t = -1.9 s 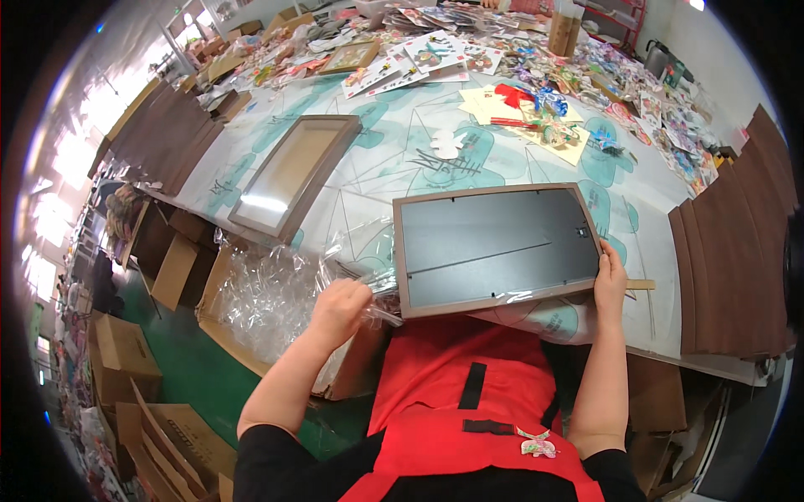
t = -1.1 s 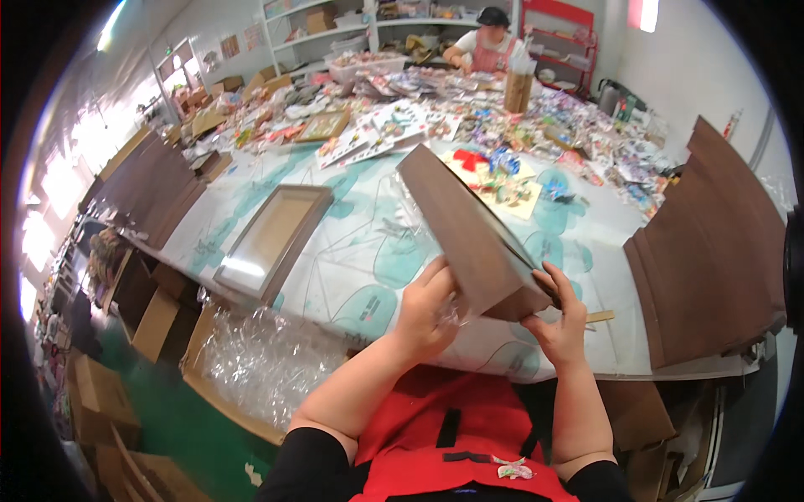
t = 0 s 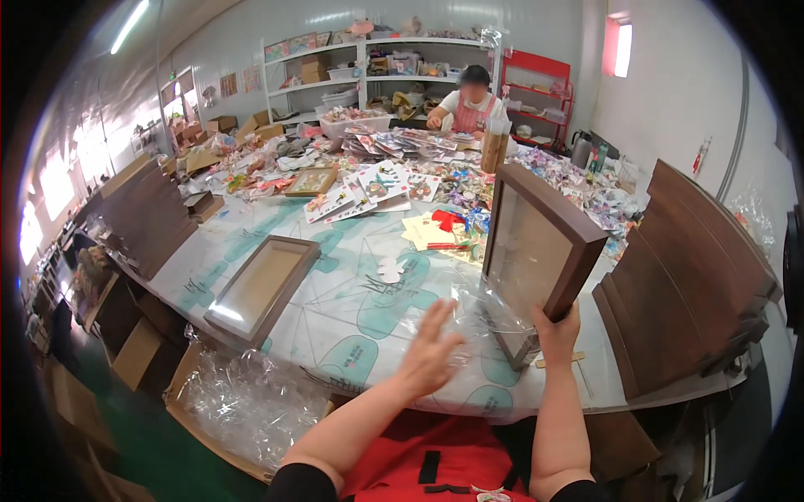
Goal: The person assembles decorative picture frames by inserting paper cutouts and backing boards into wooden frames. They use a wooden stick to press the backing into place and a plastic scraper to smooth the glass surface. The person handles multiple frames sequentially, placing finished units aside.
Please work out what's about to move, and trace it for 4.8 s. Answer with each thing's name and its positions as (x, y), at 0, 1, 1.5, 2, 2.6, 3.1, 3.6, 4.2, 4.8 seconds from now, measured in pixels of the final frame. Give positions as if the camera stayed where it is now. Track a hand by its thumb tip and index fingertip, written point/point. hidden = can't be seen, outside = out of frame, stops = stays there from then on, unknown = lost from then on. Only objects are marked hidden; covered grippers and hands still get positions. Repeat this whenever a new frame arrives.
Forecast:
brown wooden picture frame: (538, 257) (531, 274) (442, 337) (431, 347) (430, 348) (432, 346) stops
black backing board: hidden hidden (444, 332) (432, 345) stops
clear plastic wrap: (465, 320) (243, 371) hidden hidden hidden hidden hidden hidden hidden
flat wooden stick: (562, 359) (562, 359) (562, 359) (562, 359) (553, 356) (521, 317) (432, 369) (425, 376) (374, 356)
left hand: (461, 357)/(458, 340) (259, 383)/(229, 375) (330, 431)/(324, 425) (269, 395)/(263, 382) (269, 376)/(258, 361) (380, 378)/(384, 362) (406, 389)/(404, 359) (411, 389)/(408, 373) (352, 366)/(343, 346)
right hand: (536, 306)/(554, 294) (527, 341)/(551, 316) (442, 387)/(437, 363) (418, 390)/(411, 374) (564, 359)/(561, 354) (533, 325)/(532, 324) (445, 371)/(440, 365) (448, 382)/(435, 373) (399, 364)/(379, 355)

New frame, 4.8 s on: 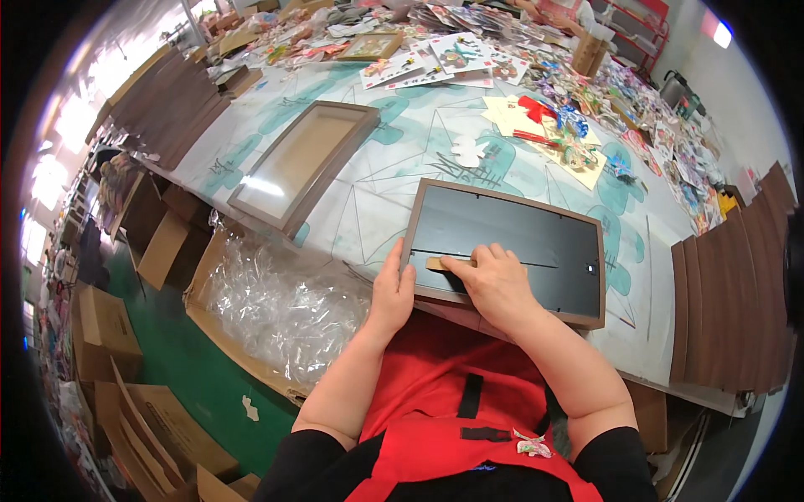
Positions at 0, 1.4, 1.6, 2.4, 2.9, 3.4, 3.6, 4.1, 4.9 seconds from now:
brown wooden picture frame: (505, 252) (506, 251) (503, 252) (491, 245) (539, 248) (533, 257) (534, 259) (534, 260) (530, 255)
black backing board: (505, 251) (504, 251) (503, 251) (491, 244) (540, 246) (533, 257) (534, 259) (534, 260) (530, 255)
flat wooden stick: (443, 264) (485, 204) (540, 217) (590, 231) (609, 279) (554, 194) (542, 185) (546, 174) (587, 214)
left hand: (410, 268)/(400, 240) (407, 269)/(401, 239) (406, 268)/(400, 239) (409, 277)/(392, 245) (478, 283)/(469, 243) (513, 296)/(499, 242) (512, 299)/(502, 246) (510, 297)/(502, 247) (507, 294)/(500, 249)
right hand: (471, 276)/(448, 260) (496, 221)/(487, 203) (548, 240)/(539, 218) (588, 250)/(590, 230) (605, 296)/(610, 275) (558, 213)/(554, 199) (547, 203)/(542, 191) (550, 188)/(542, 186) (583, 234)/(584, 222)

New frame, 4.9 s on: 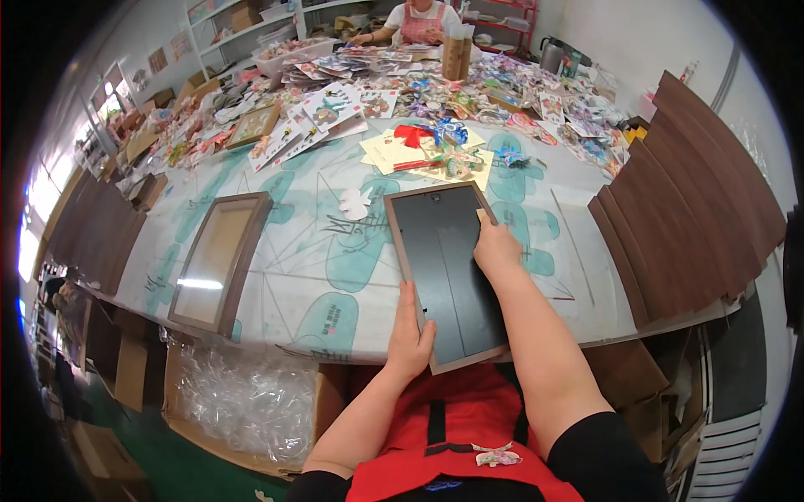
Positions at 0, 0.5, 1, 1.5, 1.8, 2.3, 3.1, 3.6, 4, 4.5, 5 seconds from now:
brown wooden picture frame: (450, 274) (454, 275) (455, 276) (463, 282) (465, 280) (456, 283) (445, 295) (459, 305) stops
black backing board: (450, 274) (454, 275) (455, 277) (463, 282) (465, 280) (458, 283) (447, 294) (461, 304) stops
flat wooden stick: (482, 217) (486, 222) (485, 218) (547, 278) (547, 278) (547, 278) (547, 278) (553, 237) (467, 243) (463, 240) (469, 235)
left hand: (430, 322)/(408, 284) (431, 321)/(409, 284) (430, 321)/(409, 284) (419, 310)/(404, 291) (416, 307)/(404, 305) (404, 228)/(386, 237) (414, 204)/(408, 206) (420, 245)/(421, 224) (429, 251)/(431, 232) (429, 253)/(434, 238) (428, 254)/(434, 240)
right hand: (487, 236)/(486, 224) (490, 239)/(489, 232) (492, 233)/(494, 215) (516, 278)/(522, 280) (512, 280)/(518, 282) (509, 289)/(511, 285) (517, 289)/(519, 286) (549, 262)/(547, 250) (479, 267)/(469, 248) (477, 269)/(468, 243) (474, 253)/(468, 237)

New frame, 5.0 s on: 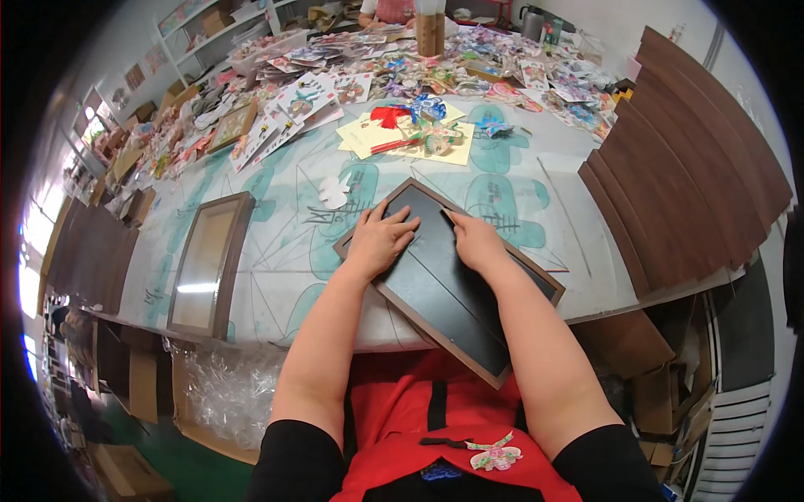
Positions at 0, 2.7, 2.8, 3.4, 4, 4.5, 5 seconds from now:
brown wooden picture frame: (446, 280) (433, 262) (435, 261) (433, 260) (439, 261) (431, 255) (431, 255)
black backing board: (446, 280) (432, 262) (434, 262) (431, 261) (420, 237) (289, 241) (306, 247)
flat wooden stick: (448, 213) (549, 244) stops
left hand: (410, 236)/(415, 222) (379, 282)/(369, 276) (380, 277)/(368, 273) (421, 270)/(399, 235) (399, 234)/(387, 218) (266, 240)/(269, 229) (356, 199)/(363, 188)
right hand: (457, 231)/(451, 215) (485, 266)/(491, 262) (486, 266)/(492, 263) (484, 271)/(487, 263) (485, 269)/(487, 260) (485, 276)/(486, 265) (492, 277)/(492, 266)

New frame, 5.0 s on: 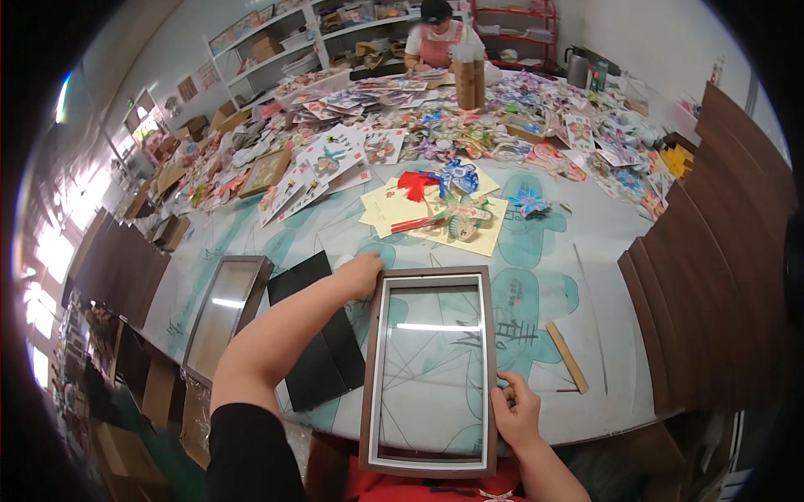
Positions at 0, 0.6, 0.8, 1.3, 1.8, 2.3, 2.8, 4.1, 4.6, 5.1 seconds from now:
yellow card with green kite and red tassel: (450, 222) (452, 227) (457, 204) (485, 456) (400, 461) (395, 460) (398, 459) (397, 450) (405, 458) (431, 455)
left hand: (371, 278)/(381, 265) (435, 225)/(431, 225) (434, 190)/(442, 195) (452, 460)/(458, 453) (408, 482)/(401, 452) (426, 465)/(418, 453) (410, 471)/(412, 453) (411, 468)/(409, 456) (406, 479)/(410, 477) (360, 495)/(362, 490)
right hand: (495, 391)/(498, 379) (492, 389)/(497, 377) (490, 386)/(497, 373) (501, 439)/(490, 379) (460, 453)/(448, 444) (457, 478)/(465, 477) (430, 476)/(425, 466) outside (424, 488)/(417, 478) (441, 473)/(439, 475)

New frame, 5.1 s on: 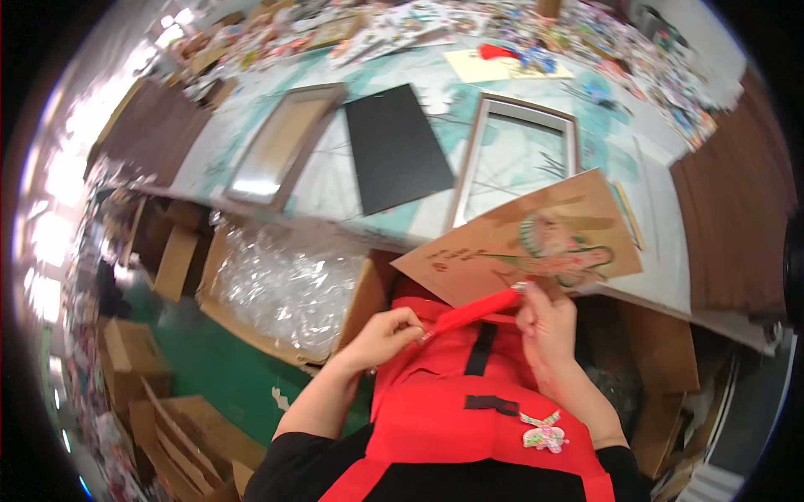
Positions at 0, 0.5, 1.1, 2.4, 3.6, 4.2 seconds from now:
yellow card with green kite and red tassel: (534, 245) (524, 234) (480, 131) (242, 176) (433, 233) (529, 191)
left hand: (417, 327)/(418, 321) (462, 267)/(461, 237) (408, 153)/(425, 133) (369, 273)/(314, 232) (282, 266)/(263, 244) (344, 252)/(330, 230)
right hand: (529, 284)/(525, 287) (525, 290)/(520, 285) (536, 300)/(539, 300) (385, 280)/(359, 243) (525, 277)/(517, 245) (578, 184)/(574, 175)

